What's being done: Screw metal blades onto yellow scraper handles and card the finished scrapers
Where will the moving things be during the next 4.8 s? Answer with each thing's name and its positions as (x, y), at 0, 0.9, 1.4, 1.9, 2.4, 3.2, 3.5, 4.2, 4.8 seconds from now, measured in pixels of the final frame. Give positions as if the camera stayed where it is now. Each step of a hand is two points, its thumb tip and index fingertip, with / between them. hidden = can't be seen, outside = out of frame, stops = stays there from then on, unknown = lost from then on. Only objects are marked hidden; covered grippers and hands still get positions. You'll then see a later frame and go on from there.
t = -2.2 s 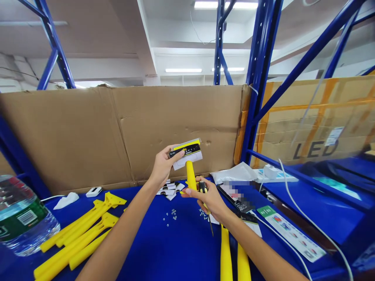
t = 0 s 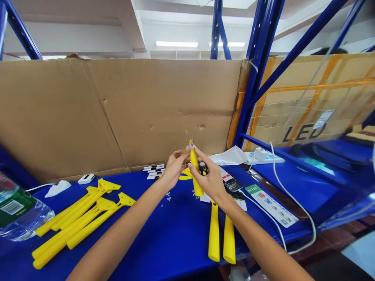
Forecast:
yellow scraper with fitted blade: (195, 170) (212, 202) (212, 212) (208, 226) stops
black and white packaging card: (192, 146) (221, 169) (219, 181) (214, 194) (211, 195) stops
black and yellow screwdriver: (203, 169) (235, 165) (229, 176) (221, 189) (198, 164) (190, 164) (192, 164) (194, 155) (189, 160)
yellow scraper handle: (100, 220) (100, 220) (100, 220) (100, 220) (100, 220) (100, 220) (80, 227) (130, 163) (147, 171)
left hand: (191, 147)/(191, 151) (208, 181)/(212, 181) (206, 203)/(210, 195) (195, 207)/(198, 193) (186, 208)/(188, 192) (98, 218)/(97, 216) (101, 214)/(99, 212) (128, 184)/(120, 178) (154, 173)/(158, 170)
right hand: (190, 164)/(192, 147) (218, 173)/(222, 169) (216, 184)/(221, 181) (212, 194)/(216, 189) (197, 171)/(197, 165) (194, 167)/(190, 164) (194, 168)/(190, 162) (194, 160)/(193, 160) (191, 168)/(190, 166)

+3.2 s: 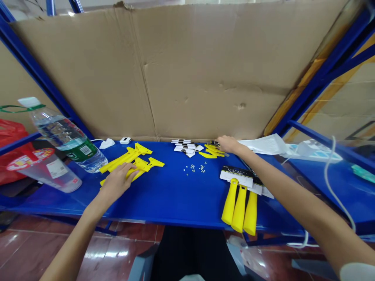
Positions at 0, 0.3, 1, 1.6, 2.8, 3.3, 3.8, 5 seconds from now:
black and yellow screwdriver: (216, 144) (218, 144) (224, 135) (216, 140) (211, 131) (199, 134) (196, 138) (198, 144)
yellow scraper handle: (139, 172) (140, 172) (160, 144) (181, 154) (182, 160) (180, 150) (178, 160) (181, 169)
thin metal blade: hidden hidden hidden hidden (203, 135) (200, 146) (184, 151) (188, 155)
left hand: (139, 171)/(137, 169) (141, 168)/(139, 167) (165, 150)/(158, 143) (186, 144)/(188, 143) (188, 149)/(188, 152) (187, 154)/(181, 149) (183, 144)/(182, 153) (190, 152)/(191, 160)
right hand: (220, 147)/(215, 143) (219, 148)/(216, 141) (223, 140)/(222, 140) (217, 147)/(217, 145) (203, 138)/(208, 139) (188, 141)/(189, 139) (185, 147)/(189, 149) (192, 154)/(200, 155)

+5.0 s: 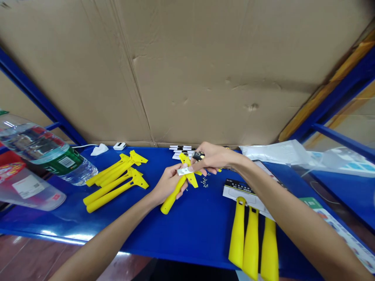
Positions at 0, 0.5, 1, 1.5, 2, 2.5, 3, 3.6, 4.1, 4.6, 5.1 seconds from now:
black and yellow screwdriver: (199, 157) (203, 150) (205, 147) (202, 148) (201, 151) (199, 152) (200, 152) (198, 150) (198, 149) (205, 165) (196, 169)
yellow scraper handle: (178, 187) (181, 189) (177, 186) (179, 190) (177, 188) (177, 187) (175, 186) (175, 186) (174, 183) (168, 173) (167, 173)
thin metal blade: (186, 171) (189, 161) (188, 154) (196, 162) (196, 166) (194, 165) (190, 162) (187, 160) (185, 159) (169, 147) (169, 148)
left hand: (189, 166)/(191, 175) (194, 173)/(196, 182) (192, 169)/(191, 175) (195, 175)/(195, 186) (190, 167)/(191, 177) (188, 165)/(191, 179) (187, 165)/(188, 176) (187, 164)/(188, 175) (184, 162)/(187, 173) (172, 153)/(175, 161) (172, 152)/(173, 161)
right hand: (191, 170)/(201, 171) (196, 163)/(209, 165) (194, 158)/(198, 158) (189, 159)/(193, 159) (191, 167)/(192, 161) (187, 164)/(194, 162) (186, 164)/(194, 162) (185, 163)/(192, 161) (186, 157)/(190, 157) (206, 177)/(204, 175) (194, 178)/(193, 178)

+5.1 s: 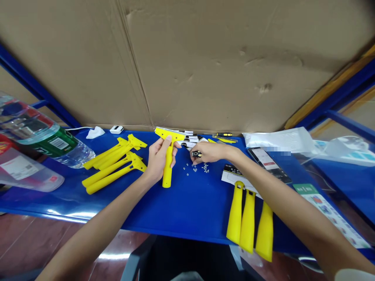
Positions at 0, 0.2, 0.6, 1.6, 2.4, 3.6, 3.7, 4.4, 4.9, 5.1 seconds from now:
black and yellow screwdriver: (197, 155) (198, 153) (204, 133) (201, 135) (190, 166) (198, 138) (204, 135) (209, 133) (208, 134) (206, 137)
yellow scraper handle: (168, 158) (169, 159) (171, 162) (172, 163) (168, 159) (178, 174) stops
thin metal blade: (171, 131) (172, 132) (177, 136) (178, 137) (172, 133) (197, 150) (196, 147) stops
left hand: (174, 136)/(175, 146) (176, 138)/(176, 146) (179, 139)/(181, 149) (180, 141)/(183, 151) (174, 136)/(174, 147) (195, 153)/(194, 164) (193, 152)/(193, 162) (192, 152)/(192, 163) stops
right hand: (195, 163)/(193, 163) (195, 162)/(194, 162) (192, 142)/(192, 140) (188, 145)/(192, 140) (191, 175)/(191, 175) (187, 149)/(190, 142) (189, 145)/(192, 145) (197, 144)/(197, 145) stops

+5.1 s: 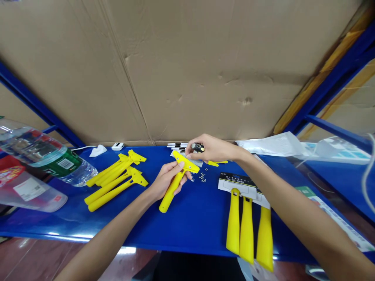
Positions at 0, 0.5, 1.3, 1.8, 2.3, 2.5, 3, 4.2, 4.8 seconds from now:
black and yellow screwdriver: (197, 148) (198, 150) (197, 149) (196, 148) (196, 143) (199, 139) (206, 144) (204, 152) (192, 155)
yellow scraper handle: (175, 183) (174, 183) (174, 184) (173, 183) (178, 164) (181, 157) (166, 170) (165, 172) (176, 184)
thin metal blade: (188, 158) (188, 158) (188, 159) (188, 159) (185, 152) (186, 147) (173, 141) (177, 145) (193, 160)
left hand: (184, 162)/(188, 173) (185, 161)/(188, 171) (187, 163)/(188, 174) (185, 162)/(189, 173) (187, 166)/(175, 147) (179, 168)/(193, 156) (176, 155)/(170, 149) (172, 156)/(168, 147) (187, 167)/(187, 160)
right hand: (188, 158)/(188, 157) (192, 159)/(190, 160) (185, 160)/(187, 160) (185, 161)/(187, 158) (187, 154)/(188, 153) (190, 150)/(188, 150) (202, 156)/(201, 155) (202, 160)/(202, 160) (187, 158)/(188, 160)

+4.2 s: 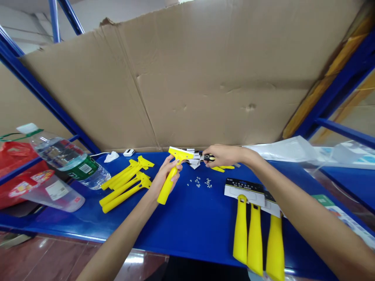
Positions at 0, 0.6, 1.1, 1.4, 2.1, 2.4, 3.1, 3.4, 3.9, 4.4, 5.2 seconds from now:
black and yellow screwdriver: (209, 158) (197, 160) (200, 163) (201, 163) (202, 165) (202, 164) (204, 161) (203, 160) (203, 158) (203, 158) (202, 136)
yellow scraper handle: (171, 176) (182, 189) (184, 193) (184, 193) (185, 195) (184, 194) (178, 187) (179, 188) (177, 187) (177, 187) (176, 182)
thin metal blade: (182, 151) (198, 165) (203, 172) (204, 173) (205, 175) (203, 174) (189, 160) (190, 160) (189, 159) (189, 159) (187, 157)
left hand: (178, 161)/(174, 153) (192, 172)/(193, 166) (196, 177)/(198, 170) (196, 178)/(197, 171) (197, 179)/(200, 173) (197, 179)/(199, 172) (186, 170)/(188, 161) (187, 170)/(189, 162) (186, 169)/(187, 160) (186, 169)/(187, 162) (182, 166)/(181, 157)
right hand: (207, 166)/(207, 165) (192, 164)/(193, 165) (194, 167)/(199, 169) (196, 169)/(198, 169) (198, 169)/(198, 172) (198, 168)/(198, 173) (199, 167)/(201, 168) (197, 166)/(199, 166) (194, 168)/(198, 166) (193, 167)/(201, 165) (204, 140)/(199, 121)

